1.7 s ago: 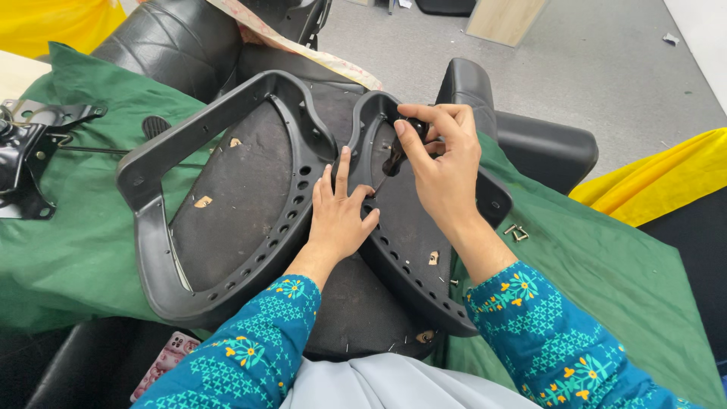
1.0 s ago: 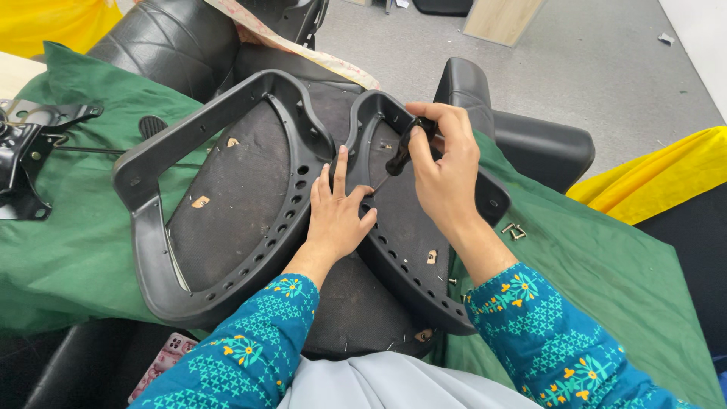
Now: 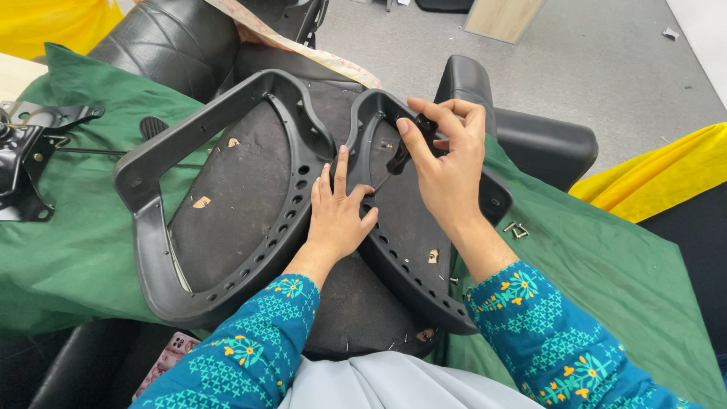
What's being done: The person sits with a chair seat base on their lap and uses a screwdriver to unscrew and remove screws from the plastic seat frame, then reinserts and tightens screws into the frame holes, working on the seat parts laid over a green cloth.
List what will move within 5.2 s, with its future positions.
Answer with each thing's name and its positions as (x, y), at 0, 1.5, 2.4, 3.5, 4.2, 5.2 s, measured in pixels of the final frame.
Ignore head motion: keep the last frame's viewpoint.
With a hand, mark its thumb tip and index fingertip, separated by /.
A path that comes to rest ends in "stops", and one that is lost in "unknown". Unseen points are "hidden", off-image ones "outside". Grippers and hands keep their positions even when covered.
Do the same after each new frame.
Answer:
right hand: (404, 122)/(411, 99) (417, 126)/(413, 108) (395, 127)/(399, 113) (421, 128)/(419, 109) (410, 124)/(401, 100) (415, 126)/(412, 110)

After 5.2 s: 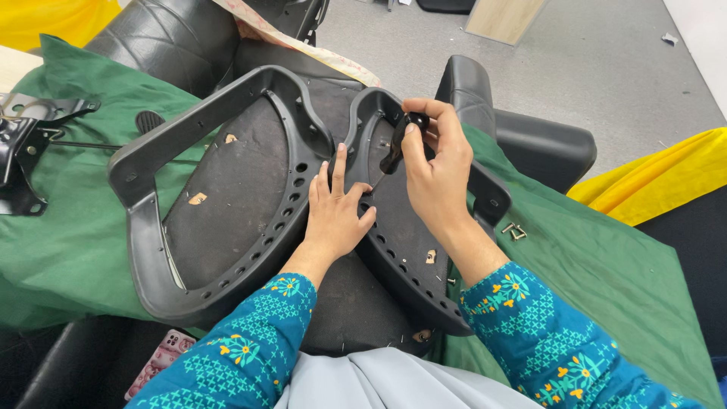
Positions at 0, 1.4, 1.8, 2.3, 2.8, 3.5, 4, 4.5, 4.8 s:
right hand: (412, 124)/(409, 108) (392, 120)/(394, 96) (398, 126)/(396, 107) (397, 125)/(393, 112) (385, 125)/(390, 108) (397, 120)/(393, 103) (397, 124)/(394, 112) (391, 130)/(399, 125) (410, 125)/(406, 107)

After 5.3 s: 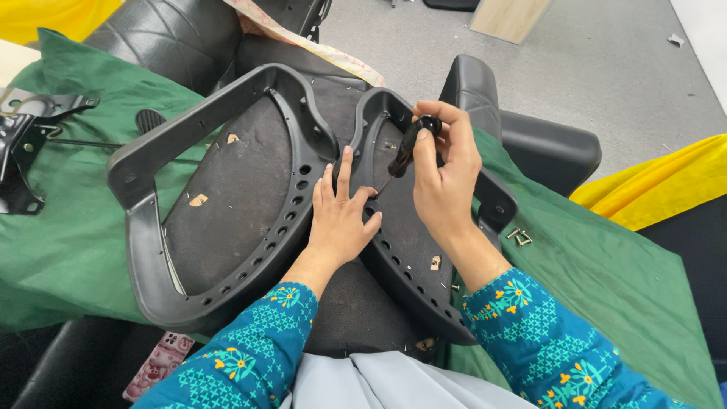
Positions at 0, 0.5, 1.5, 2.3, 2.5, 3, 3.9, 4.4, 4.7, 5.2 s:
right hand: (423, 132)/(422, 112) (407, 136)/(400, 118) (394, 130)/(396, 115) (404, 132)/(418, 92) (409, 128)/(413, 101) (403, 134)/(407, 112) (410, 125)/(413, 107) (423, 126)/(420, 104) (414, 129)/(412, 110) (406, 132)/(409, 121)

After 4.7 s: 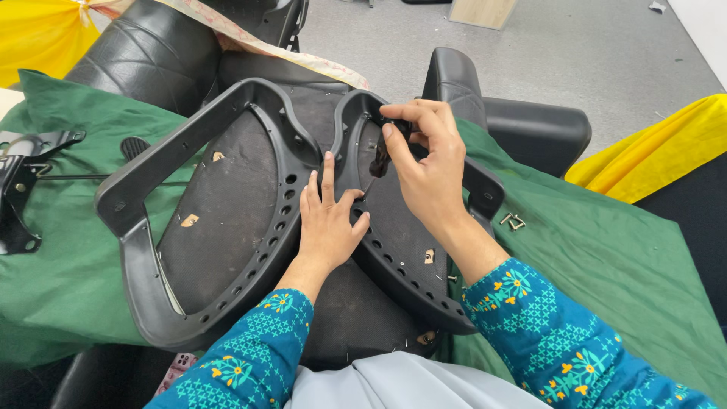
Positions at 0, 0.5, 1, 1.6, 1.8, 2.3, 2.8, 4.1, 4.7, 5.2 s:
black-handled screwdriver: (382, 158) (379, 165) (379, 164) (379, 164) (380, 164) (390, 163) (407, 164) (408, 195) stops
left hand: (365, 217)/(357, 194) (366, 219)/(358, 195) (366, 218)/(356, 195) (365, 217)/(357, 194) (365, 217)/(357, 193) (366, 215)/(357, 193) (370, 211)/(361, 189) (365, 193)/(367, 190) (364, 213)/(365, 185) (366, 218)/(361, 191)
right hand: (390, 128)/(386, 110) (383, 132)/(385, 121) (379, 131)/(387, 112) (376, 132)/(386, 115) (386, 131)/(385, 117) (376, 148)/(388, 109) (411, 145)/(426, 113) (405, 220)/(420, 224) stops

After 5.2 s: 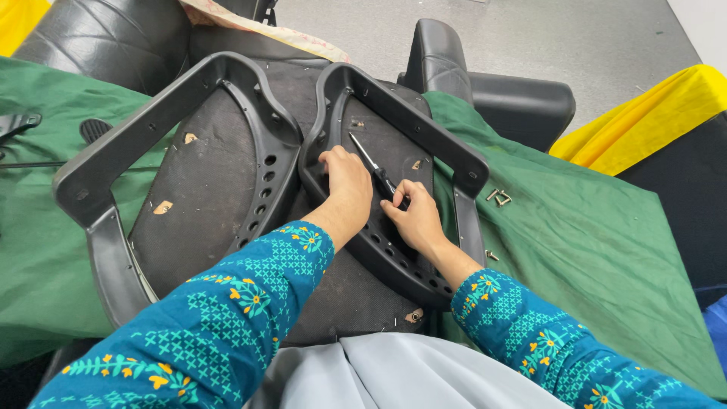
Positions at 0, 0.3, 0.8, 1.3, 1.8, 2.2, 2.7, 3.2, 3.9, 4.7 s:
black-handled screwdriver: (384, 181) (384, 180) (385, 183) (382, 182) (381, 182) (381, 184) (371, 174) (374, 206) stops
left hand: (346, 203)/(339, 175) (345, 200)/(341, 173) (347, 179)/(347, 175) (344, 183)/(344, 169) (345, 198)/(343, 166) (345, 193)/(342, 169) (343, 175)/(350, 156) (333, 193)/(344, 174) (329, 196)/(334, 168) (330, 199)/(332, 174)
right hand: (383, 204)/(400, 206) (382, 205)/(401, 207) (382, 205)/(400, 207) (382, 205)/(400, 207) (381, 205)/(400, 208) (380, 207)/(400, 209) (347, 191)/(349, 180) (352, 180)/(351, 175) (347, 180)/(344, 163) (347, 187)/(347, 166)

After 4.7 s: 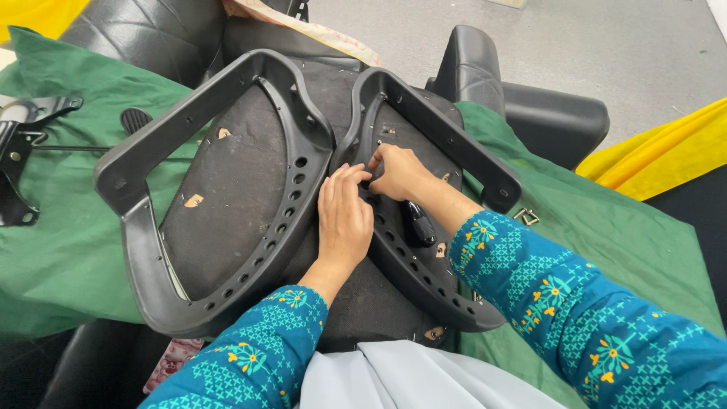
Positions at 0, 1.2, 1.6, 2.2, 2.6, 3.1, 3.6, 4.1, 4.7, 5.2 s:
right hand: (373, 190)/(375, 169) (376, 186)/(386, 192) (381, 192)/(386, 189) (377, 186)/(381, 189) (376, 187)/(389, 198) (377, 185)/(386, 194) (378, 187)/(379, 197) (378, 187)/(384, 197) (376, 192)/(383, 187) (379, 185)/(382, 188)

